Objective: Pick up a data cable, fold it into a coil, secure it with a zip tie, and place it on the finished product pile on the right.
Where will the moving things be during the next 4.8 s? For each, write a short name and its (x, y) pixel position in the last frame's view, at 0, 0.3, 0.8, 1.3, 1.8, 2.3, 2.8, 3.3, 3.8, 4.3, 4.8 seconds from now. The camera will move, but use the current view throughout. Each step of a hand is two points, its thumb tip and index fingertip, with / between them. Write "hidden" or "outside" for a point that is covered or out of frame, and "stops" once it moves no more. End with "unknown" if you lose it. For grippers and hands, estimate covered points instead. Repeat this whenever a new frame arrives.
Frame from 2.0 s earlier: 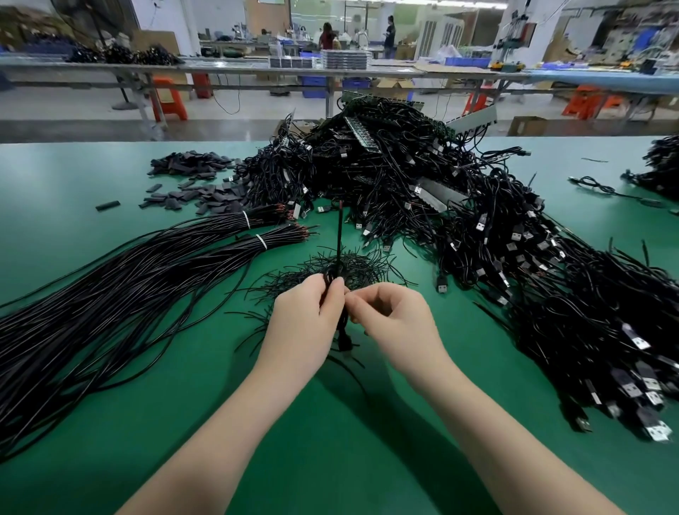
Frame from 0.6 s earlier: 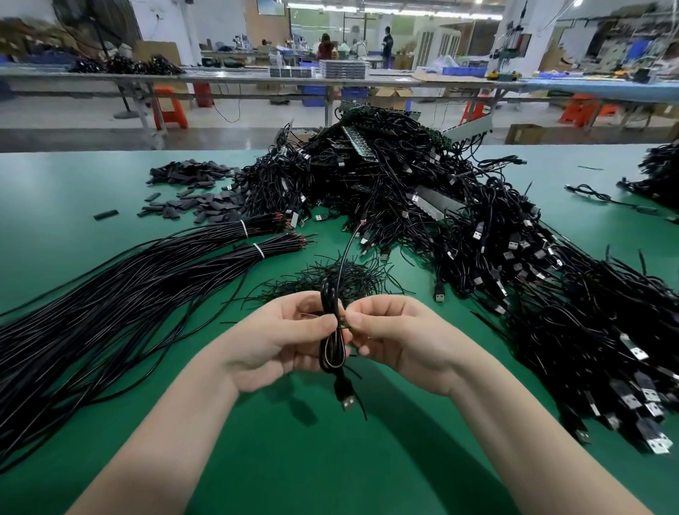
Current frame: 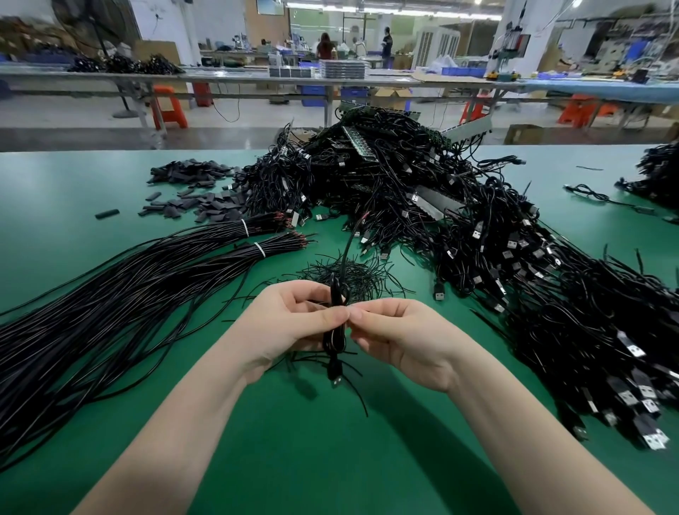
black USB cable: (335, 321) (332, 317) (333, 311) (326, 317) (333, 299) (342, 302) (330, 308) (345, 297) (332, 303) (345, 311) (351, 321)
black twist tie: (346, 313) (343, 308) (344, 297) (337, 302) (347, 289) (352, 298) (339, 293) (356, 294) (340, 299) (352, 309) (358, 315)
left hand: (352, 317)/(350, 305) (356, 316)/(350, 301) (356, 301)/(354, 298) (347, 294)/(350, 312) (342, 289)/(347, 287) (353, 302)/(359, 291) (344, 291)/(352, 301) (357, 299)/(356, 289) (338, 287)/(343, 295) (349, 314)/(342, 302) (351, 316)/(347, 316)
right hand: (349, 315)/(342, 316) (343, 314)/(344, 313) (345, 303)/(350, 309) (354, 295)/(339, 298) (355, 280)/(348, 302) (352, 300)/(348, 309) (353, 292)/(344, 289) (349, 296)/(351, 308) (337, 301)/(344, 299) (347, 309)/(349, 318) (366, 295)/(358, 322)

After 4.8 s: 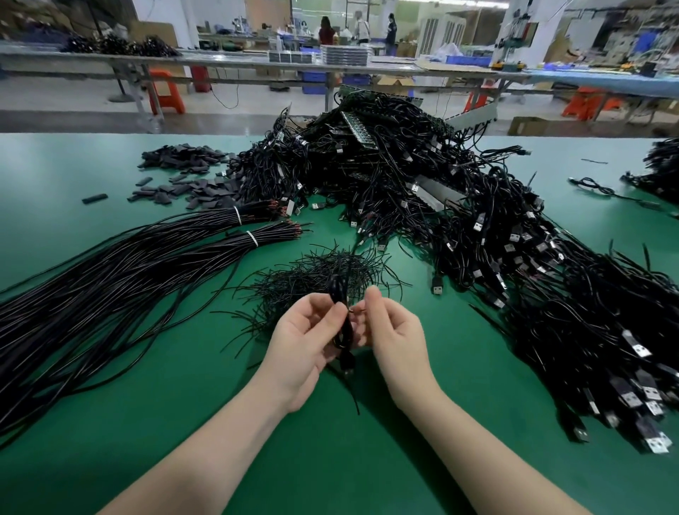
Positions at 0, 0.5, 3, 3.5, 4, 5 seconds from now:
black USB cable: (343, 315) (345, 310) hidden hidden hidden (186, 190)
left hand: (343, 310)/(339, 309) (348, 313)/(342, 303) (309, 310)/(329, 296) (201, 251)/(194, 223) (158, 283)/(150, 269) (107, 275)/(117, 267)
right hand: (360, 288)/(351, 316) (349, 306)/(348, 309) unknown

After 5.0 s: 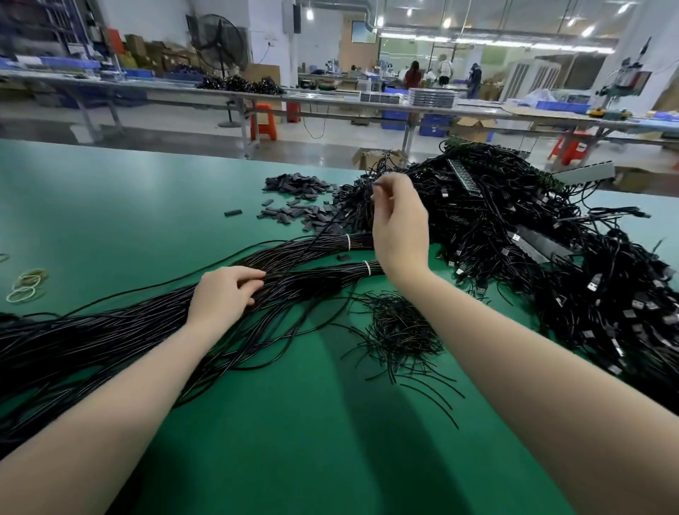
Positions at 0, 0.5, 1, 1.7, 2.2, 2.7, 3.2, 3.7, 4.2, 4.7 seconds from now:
black USB cable: (345, 223) (512, 140) (498, 347) (441, 348) (505, 366) (487, 383) (479, 316) (477, 324) (493, 300) (491, 336)
left hand: (259, 278)/(266, 273) (233, 265)/(240, 261) (267, 304)/(228, 248) (293, 344)/(293, 312) (412, 248)/(433, 247) (492, 254)/(508, 255) (491, 227)/(529, 255) (491, 231)/(547, 261) (507, 258)/(545, 289) (527, 310)/(538, 373)
right hand: (378, 188)/(372, 188) (644, 75)/(627, 75) (664, 410)/(662, 386) (453, 342)/(459, 344) (554, 414)/(556, 402) (477, 295)/(465, 327) (470, 321)/(443, 343) (459, 338)/(447, 379) (526, 287)/(505, 316) (544, 286)/(539, 331)

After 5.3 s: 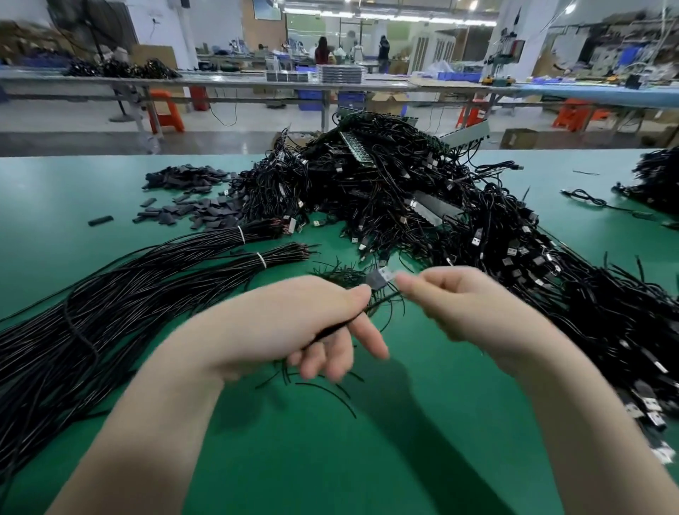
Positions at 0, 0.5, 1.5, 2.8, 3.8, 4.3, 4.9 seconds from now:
black USB cable: (350, 316) (345, 268) (350, 281) (374, 382) (319, 305) (343, 310) (382, 340)
black twist tie: hidden hidden hidden hidden (359, 311) (383, 326) (381, 331)
left hand: (379, 281)/(389, 354) (346, 208)/(395, 236) (355, 234)/(382, 272) (378, 375)/(350, 383) (309, 315)/(316, 334) (333, 317)/(335, 332) (381, 339)/(370, 352)
right hand: (390, 275)/(422, 312) (358, 288)/(345, 329) (336, 295)/(330, 287) (360, 361)/(375, 395) (360, 302)/(361, 307) (397, 314)/(394, 314) (376, 318)/(376, 324)

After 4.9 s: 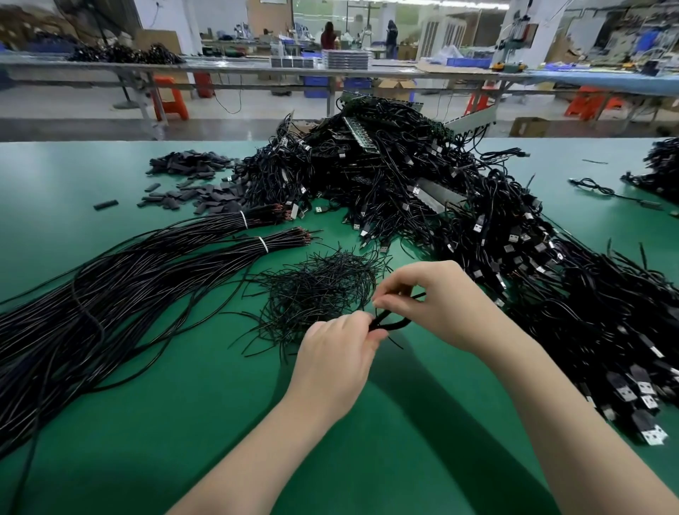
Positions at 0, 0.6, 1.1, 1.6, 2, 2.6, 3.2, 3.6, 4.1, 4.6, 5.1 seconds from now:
black USB cable: (380, 322) (378, 320) (341, 299) (353, 295) (347, 293) (318, 263) (321, 255) (319, 255) (321, 264) (320, 276) (306, 279)
black twist tie: (379, 312) (389, 328) (354, 308) (355, 307) (362, 288) (325, 263) (326, 259) (326, 259) (331, 262) (332, 267) (312, 276)
left hand: (379, 321)/(367, 334) (384, 321)/(387, 334) (341, 299)/(351, 321) (343, 296)/(352, 326) (367, 289)/(366, 277) (324, 247)/(325, 261) (322, 246)/(330, 240) (323, 243)/(326, 240) (328, 248)/(331, 237) (335, 252)/(339, 257) (329, 256)/(332, 268)
right hand: (374, 300)/(374, 305) (379, 326)/(382, 322) (353, 304)/(348, 316) (357, 308)/(352, 312) (356, 294)/(359, 300) (321, 264)/(318, 270) (323, 259)/(318, 262) (321, 256)/(315, 260) (329, 259)/(329, 265) (331, 267)/(331, 276) (337, 270)/(322, 267)

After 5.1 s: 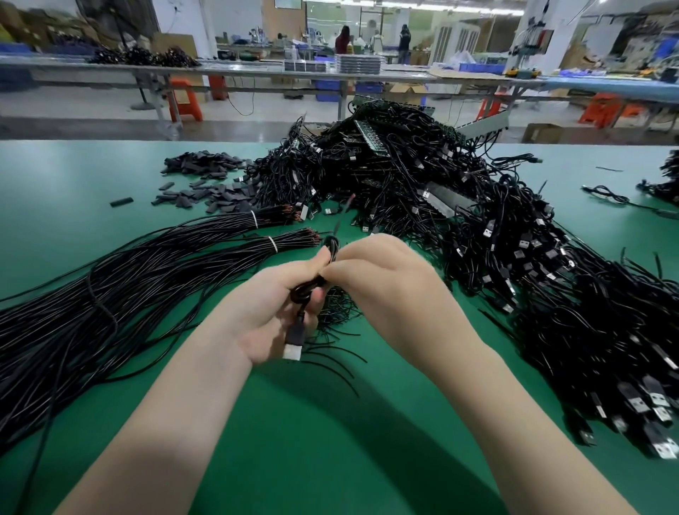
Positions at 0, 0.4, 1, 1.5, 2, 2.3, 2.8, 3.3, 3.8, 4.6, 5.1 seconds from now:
black USB cable: (314, 278) (316, 256) (333, 263) (324, 264) (334, 257) (332, 255) (323, 257) (336, 252) (326, 246) (339, 258) (346, 248)
black twist tie: (320, 276) (336, 253) (345, 267) (339, 262) (342, 260) (342, 256) (335, 255) (344, 261) (340, 249) (347, 248) (349, 244)
left hand: (338, 256)/(340, 268) (323, 233)/(345, 230) (351, 246)/(357, 235) (345, 244)/(355, 250) (345, 239)/(346, 231) (340, 240)/(342, 229) (343, 231)/(345, 238) (349, 244)/(350, 235) (339, 223)/(339, 221) (358, 228)/(371, 241) (348, 235)/(370, 230)
right hand: (345, 271)/(330, 267) (350, 254)/(353, 244) (344, 272)/(338, 278) (354, 256)/(345, 259) (343, 265)/(334, 270) (343, 262)/(336, 265) (346, 255)/(338, 250) (345, 259)/(337, 267) (338, 241)/(330, 267) (362, 246)/(355, 247) (352, 250)/(348, 236)

